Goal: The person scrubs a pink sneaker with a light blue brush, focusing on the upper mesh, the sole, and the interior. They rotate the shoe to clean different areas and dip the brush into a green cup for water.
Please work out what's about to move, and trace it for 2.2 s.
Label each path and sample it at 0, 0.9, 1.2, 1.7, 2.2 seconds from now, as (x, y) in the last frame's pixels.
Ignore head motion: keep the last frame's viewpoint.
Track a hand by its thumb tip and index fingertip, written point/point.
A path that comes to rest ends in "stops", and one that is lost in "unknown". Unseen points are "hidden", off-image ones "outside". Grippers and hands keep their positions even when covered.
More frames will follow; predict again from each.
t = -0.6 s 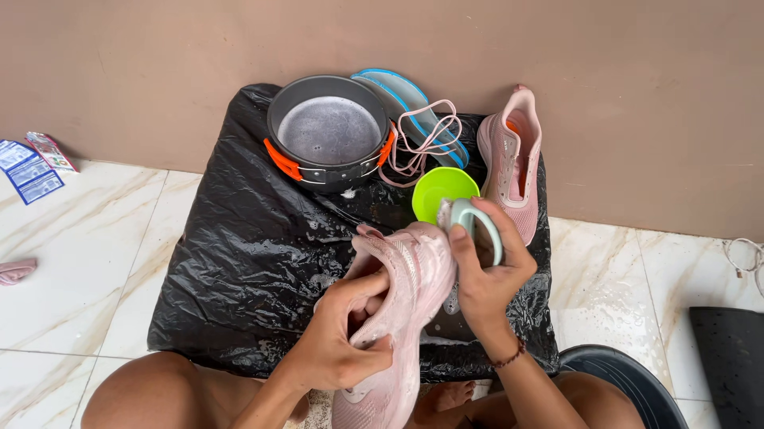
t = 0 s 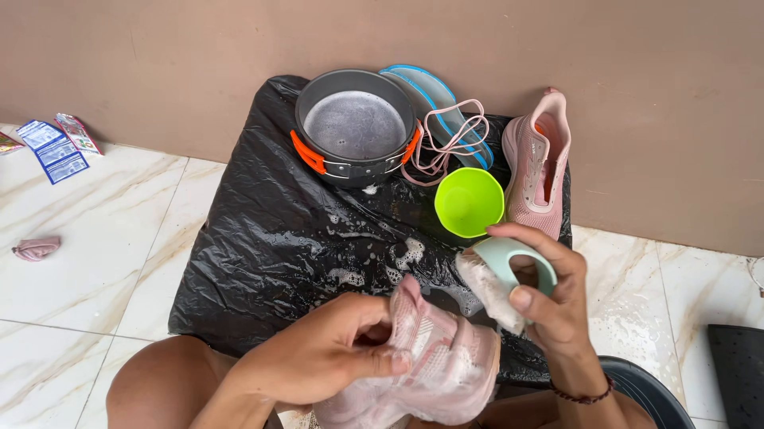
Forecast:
soapy pink sneaker: (418, 372) (386, 376) (396, 374) (395, 377) (349, 337)
light blue scrub brush: (506, 276) (459, 358) (473, 315) (478, 306) (447, 357)
left hand: (415, 363)/(425, 355) (398, 296)/(424, 304) (400, 299)/(411, 312) (405, 294)/(379, 326) (365, 291)/(343, 264)
right hand: (511, 295)/(491, 232) (429, 393)/(445, 316) (451, 334)/(472, 272) (459, 318)/(485, 265) (424, 388)/(448, 316)

